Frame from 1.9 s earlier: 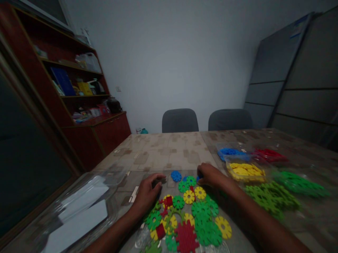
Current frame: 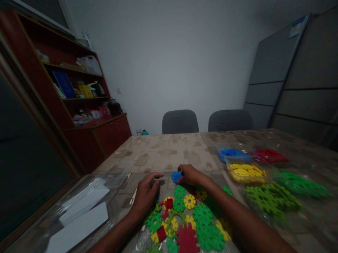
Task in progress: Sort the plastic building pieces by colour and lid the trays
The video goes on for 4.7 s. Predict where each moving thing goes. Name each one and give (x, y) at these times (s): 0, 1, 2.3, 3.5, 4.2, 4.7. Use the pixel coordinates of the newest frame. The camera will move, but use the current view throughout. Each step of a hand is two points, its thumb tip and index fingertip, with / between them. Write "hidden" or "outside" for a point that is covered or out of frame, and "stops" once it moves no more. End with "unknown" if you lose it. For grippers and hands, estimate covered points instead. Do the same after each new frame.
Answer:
blue snowflake disc: (177, 177) (182, 171) (153, 197) hidden hidden hidden
left hand: (159, 181)/(164, 176) (160, 182)/(164, 178) (147, 217)/(161, 198) (168, 219)/(181, 206) stops
right hand: (176, 176)/(177, 171) (185, 174)/(186, 172) (217, 251)/(193, 219) (213, 217)/(216, 226) outside/(214, 234) (226, 246)/(214, 223)

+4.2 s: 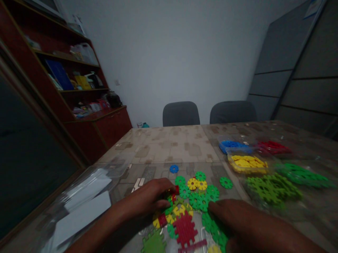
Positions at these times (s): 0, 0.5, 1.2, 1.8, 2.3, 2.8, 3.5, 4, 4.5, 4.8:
bunch of green snowflake discs: (213, 226) (212, 220) (210, 215) (211, 213) (210, 212) (207, 211) (243, 163) (299, 170) hidden hidden
bunch of green snowflake discs: hidden hidden hidden hidden hidden hidden (202, 196) (202, 196) (202, 196) (196, 204)
left hand: (169, 207)/(180, 196) (169, 207)/(179, 196) (169, 207)/(179, 195) (169, 206)/(179, 196) (170, 205)/(180, 195) (170, 205)/(180, 195) (170, 202)/(178, 193) (169, 201)/(176, 192) (171, 191)/(175, 191) (170, 196)/(178, 191)
right hand: (237, 252)/(213, 221) (224, 231)/(213, 211) (218, 213)/(210, 215) (221, 229)/(212, 212) (221, 226)/(211, 208) (216, 214)/(213, 213) (245, 162)/(247, 165) (306, 150)/(314, 162) (231, 183)/(224, 183) (205, 216)/(193, 193)

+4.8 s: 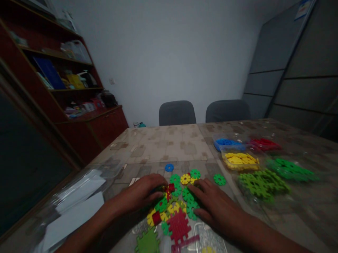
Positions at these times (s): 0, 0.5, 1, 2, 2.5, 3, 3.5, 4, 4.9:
bunch of green snowflake discs: (190, 202) (197, 200) (197, 205) (205, 194) (204, 192) (201, 203) (202, 201) (198, 202) (288, 165)
right hand: (198, 212)/(187, 191) (202, 198)/(200, 203) (206, 210)/(207, 209) (211, 201)/(207, 191) (206, 194)/(201, 190) (207, 208)/(202, 210) (206, 203)/(202, 202) (202, 209)/(195, 201) unknown

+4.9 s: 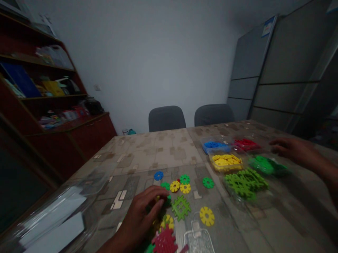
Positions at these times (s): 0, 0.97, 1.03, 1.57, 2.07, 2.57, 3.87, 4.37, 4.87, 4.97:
lime green square lattice pieces: (181, 207) (181, 207) (181, 207) (171, 212) (176, 217) (170, 225) (195, 199) (257, 172) (263, 166) (261, 166)
green snowflake disc: (208, 183) (191, 198) (190, 199) (192, 198) (193, 198) stops
left hand: (164, 198)/(170, 198) (158, 202)/(163, 203) (157, 207)/(162, 205) (158, 228)/(159, 218) (166, 209)/(172, 208) (162, 201)/(167, 201) (162, 199)/(168, 203) (162, 200)/(168, 205) stops

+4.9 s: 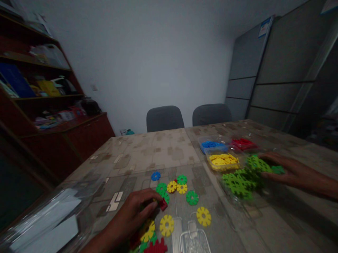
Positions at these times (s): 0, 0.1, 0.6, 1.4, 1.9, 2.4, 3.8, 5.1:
lime green square lattice pieces: (258, 165) (257, 166) (249, 173) (241, 178) (240, 178) (234, 183) (231, 182) (241, 179)
right hand: (260, 169)/(255, 160) (260, 168)/(255, 162) (255, 170)/(250, 167) (250, 182)/(238, 168) (247, 181)/(236, 168) (243, 192)/(231, 176) (233, 183)/(224, 175) (248, 183)/(236, 166)

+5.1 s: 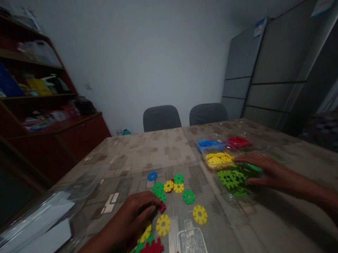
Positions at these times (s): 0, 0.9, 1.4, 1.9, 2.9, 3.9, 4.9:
left hand: (156, 207)/(165, 211) (157, 209)/(166, 213) (157, 209)/(165, 213) (157, 210)/(165, 212) (157, 210)/(166, 213) (134, 185)/(140, 182) (142, 212)/(149, 197)
right hand: (243, 181)/(232, 165) (245, 180)/(238, 172) (247, 180)/(236, 167) (252, 169)/(249, 173) (246, 164)/(242, 166) (250, 179)/(251, 183) (254, 167)/(249, 170)

